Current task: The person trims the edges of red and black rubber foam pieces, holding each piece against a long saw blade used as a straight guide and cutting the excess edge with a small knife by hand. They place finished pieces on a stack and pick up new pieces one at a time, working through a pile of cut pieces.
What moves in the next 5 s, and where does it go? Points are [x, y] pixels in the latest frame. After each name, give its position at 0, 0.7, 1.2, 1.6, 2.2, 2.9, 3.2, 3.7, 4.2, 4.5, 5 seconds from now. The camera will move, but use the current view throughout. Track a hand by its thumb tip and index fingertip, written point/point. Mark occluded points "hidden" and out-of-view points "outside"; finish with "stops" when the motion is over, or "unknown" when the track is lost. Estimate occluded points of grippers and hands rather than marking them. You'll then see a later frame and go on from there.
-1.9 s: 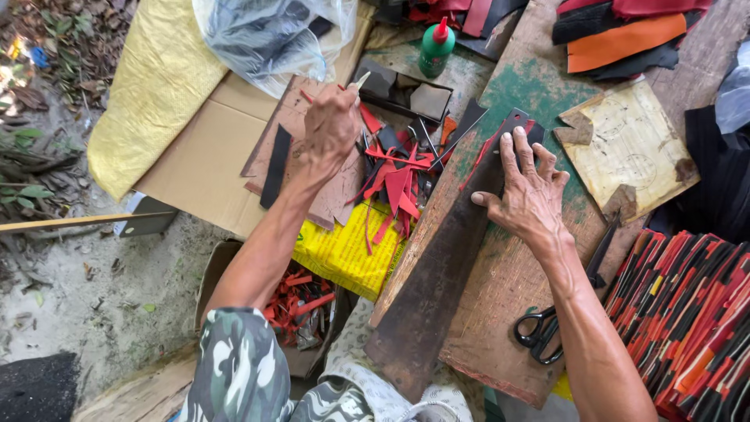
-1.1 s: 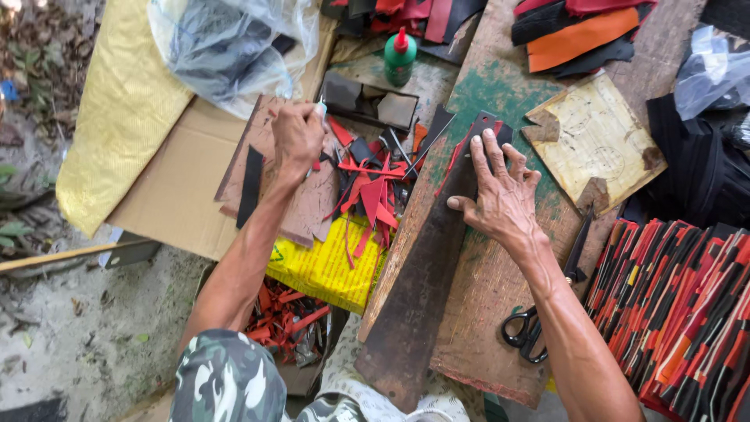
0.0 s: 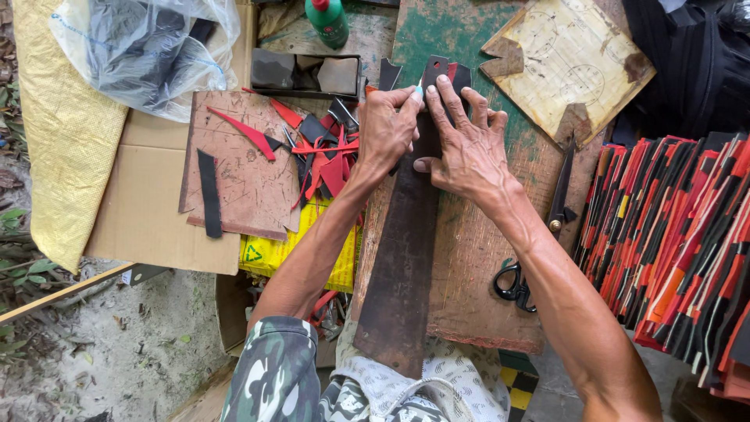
small knife with light blue handle: [417, 95] [413, 92] [405, 127] [406, 151] [403, 105] [324, 173] [332, 285] [324, 279] [344, 281] [340, 291] [328, 288]
long rusty saw blade: [405, 234] [405, 234] [405, 234] [405, 234] [405, 234] [405, 234] [418, 219] [398, 210] [421, 220] [419, 220] [407, 214]
narrow red and black foam piece: [457, 80] [457, 80] [457, 80] [457, 80] [457, 80] [457, 80] [457, 80] [529, 0] outside stops
left hand: [420, 89]/[426, 95] [412, 93]/[420, 105] [404, 123]/[412, 134] [403, 159]/[408, 167] [420, 105]/[404, 120] [339, 173]/[332, 187] [359, 281]/[344, 294] [354, 280]/[346, 268] [371, 283]/[369, 281] [367, 294]/[359, 295] [356, 290]/[350, 292]
right hand: [420, 173]/[435, 91] [416, 170]/[428, 87] [418, 169]/[431, 85] [424, 168]/[437, 85] [424, 165]/[438, 82] [428, 149]/[449, 73] [475, 117]/[493, 86] [542, 15]/outside outside outside outside

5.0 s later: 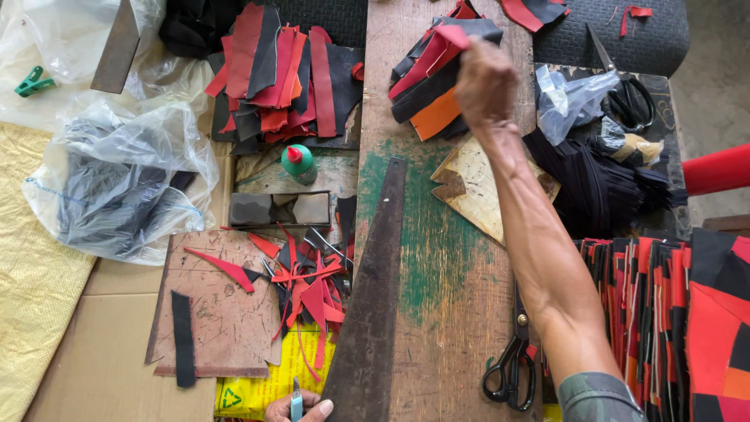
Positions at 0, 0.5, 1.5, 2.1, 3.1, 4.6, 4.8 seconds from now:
small knife with light blue handle: [296, 404] [284, 396] [261, 409] [260, 414] [262, 411] [264, 406] [263, 405]
long rusty saw blade: [371, 311] [360, 319] [344, 322] [344, 326] [345, 323] stops
wide red and black foam piece: [466, 38] [487, 184] [489, 191] stops
left hand: [328, 402]/[321, 405] [313, 396]/[308, 399] [292, 412]/[287, 410] [292, 418]/[287, 414] [293, 413]/[288, 411] [294, 407]/[289, 406] [295, 407]/[289, 406]
right hand: [467, 39]/[469, 35] [503, 202]/[500, 188] [467, 192]/[493, 157] [486, 182]/[510, 168] [442, 205]/[486, 160] [440, 222]/[479, 163] [441, 218]/[476, 164]

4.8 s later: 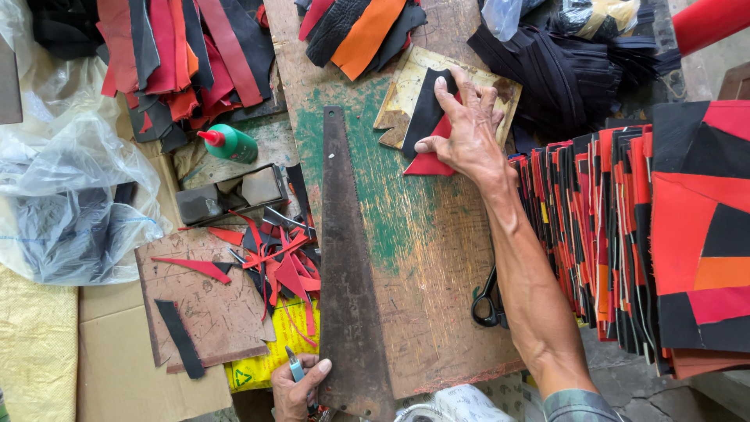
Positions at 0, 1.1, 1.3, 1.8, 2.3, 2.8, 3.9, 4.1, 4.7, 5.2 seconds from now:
small knife with light blue handle: [295, 368] [293, 366] [293, 366] [292, 347] [288, 324] [293, 330] [350, 349] [321, 294] [324, 290] [326, 288]
long rusty saw blade: [347, 278] [344, 275] [345, 274] [342, 262] [339, 242] [335, 241] [341, 221] [380, 226] [374, 223] [381, 221]
wide red and black foam piece: [432, 122] [429, 122] [429, 120] [426, 109] [418, 92] [416, 88] [413, 93] [419, 96] stops
left hand: [324, 363]/[320, 363] [320, 362]/[319, 362] [321, 360]/[319, 362] [321, 341]/[317, 343] [316, 316]/[313, 319] [317, 324]/[313, 321] [330, 291]/[348, 293] [342, 290]/[351, 289] [343, 284]/[353, 288] [347, 281]/[355, 284]
right hand: [414, 156]/[439, 86] [409, 157]/[436, 91] [410, 156]/[436, 90] [407, 140]/[431, 78] [410, 122]/[420, 63] [407, 118]/[422, 65] [399, 128]/[415, 63] [410, 122]/[417, 61] [405, 130]/[423, 48] [409, 123]/[417, 57]

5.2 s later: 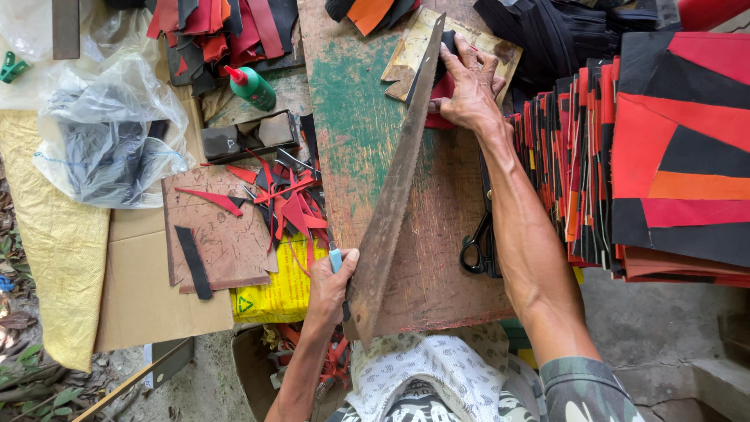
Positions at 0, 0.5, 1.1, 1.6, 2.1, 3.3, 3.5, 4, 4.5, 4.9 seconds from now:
small knife with light blue handle: [335, 259] [328, 256] [272, 310] [305, 302] [336, 296] [308, 294] [312, 294] [335, 290] [336, 291] [360, 287]
long rusty saw blade: [393, 199] [387, 197] [319, 217] [346, 215] [362, 224] [342, 221] [343, 217] [375, 213] [373, 211] [388, 206]
wide red and black foam piece: [442, 84] [445, 82] [367, 136] [365, 130] [364, 122] [347, 118] [355, 126] [368, 125] [366, 128] [368, 131]
left hand: [355, 254]/[363, 259] [346, 254]/[355, 257] [295, 300]/[299, 293] [324, 293]/[332, 293] [351, 291]/[364, 284] [326, 283]/[335, 281] [330, 284]/[341, 282] [351, 281]/[359, 279] [353, 278]/[363, 280] [372, 277]/[376, 284]
right hand: [427, 109]/[439, 44] [444, 91]/[471, 36] [370, 121]/[376, 80] [386, 173]/[380, 139] [377, 164]/[362, 137] [362, 151]/[353, 140] [363, 153]/[358, 107] [396, 140]/[359, 86] [392, 123]/[357, 86] [380, 136]/[372, 96]

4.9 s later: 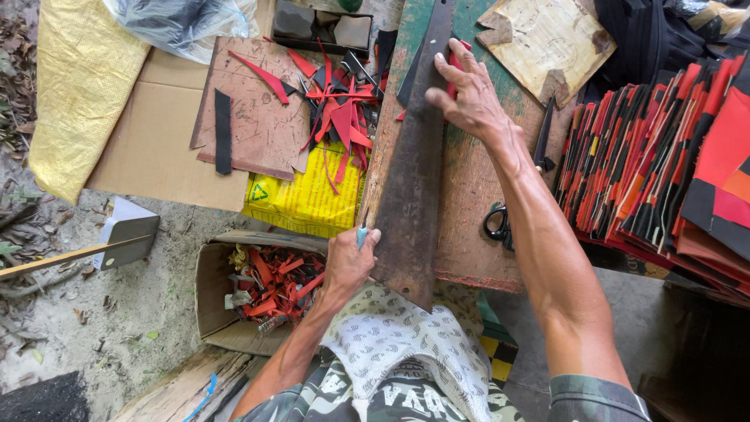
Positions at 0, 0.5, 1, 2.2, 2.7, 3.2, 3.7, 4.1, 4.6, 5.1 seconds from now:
small knife with light blue handle: [361, 237] [363, 236] [356, 234] [356, 238] [356, 238] [324, 233] [325, 239] stops
long rusty saw blade: [415, 170] [415, 171] [412, 172] [410, 174] [413, 175] [391, 174] [384, 173] stops
left hand: [377, 231]/[377, 240] [380, 234]/[378, 243] [375, 230]/[373, 237] [374, 235]/[373, 243] [375, 234]/[374, 241] [346, 226]/[341, 251] [343, 232]/[342, 254] stops
right hand: [432, 99]/[439, 57] [422, 120]/[438, 59] [471, 87]/[460, 30] [430, 102]/[440, 58] [428, 110]/[442, 57] [445, 81]/[431, 43] [475, 52]/[435, 5] [467, 56]/[431, 1] [471, 57]/[434, 5] [476, 55]/[435, 7]

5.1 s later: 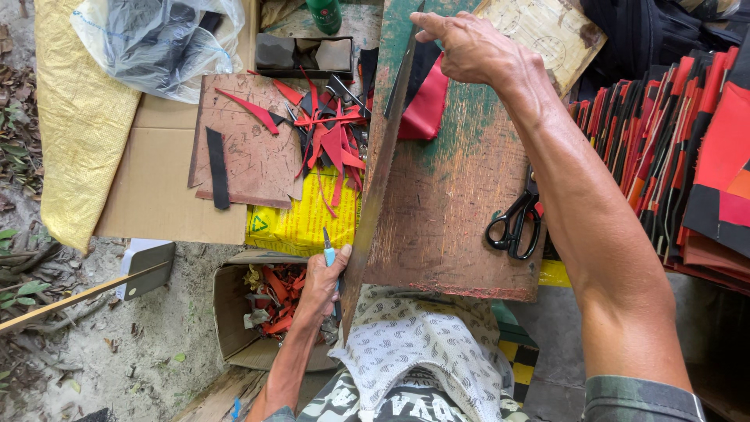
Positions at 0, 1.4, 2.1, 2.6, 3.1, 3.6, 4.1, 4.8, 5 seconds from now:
small knife with light blue handle: [329, 254] [343, 254] [336, 254] [354, 257] [358, 259] [332, 258] [329, 263] [333, 272] [319, 269]
long rusty saw blade: [379, 188] [405, 191] [394, 187] [407, 182] [412, 188] [398, 193] [391, 198] [385, 204] [375, 206]
wide red and black foam piece: [421, 93] [429, 88] [427, 88] [432, 90] [434, 90] [435, 95] [437, 96] [437, 101] [434, 104]
left hand: [346, 246]/[346, 270] [362, 246]/[361, 269] [357, 244]/[352, 270] [370, 248]/[367, 271] [375, 248]/[373, 271] [354, 245]/[351, 269] [347, 256]/[355, 266] [349, 266]/[361, 269] [335, 264]/[344, 268]
right hand: [462, 55]/[415, 12] [438, 138]/[437, 76] [432, 142]/[437, 78] [443, 126]/[447, 59] [455, 98]/[446, 57] [454, 87]/[451, 56] [466, 50]/[464, 28] [432, 131]/[433, 97] [426, 103]/[448, 54]

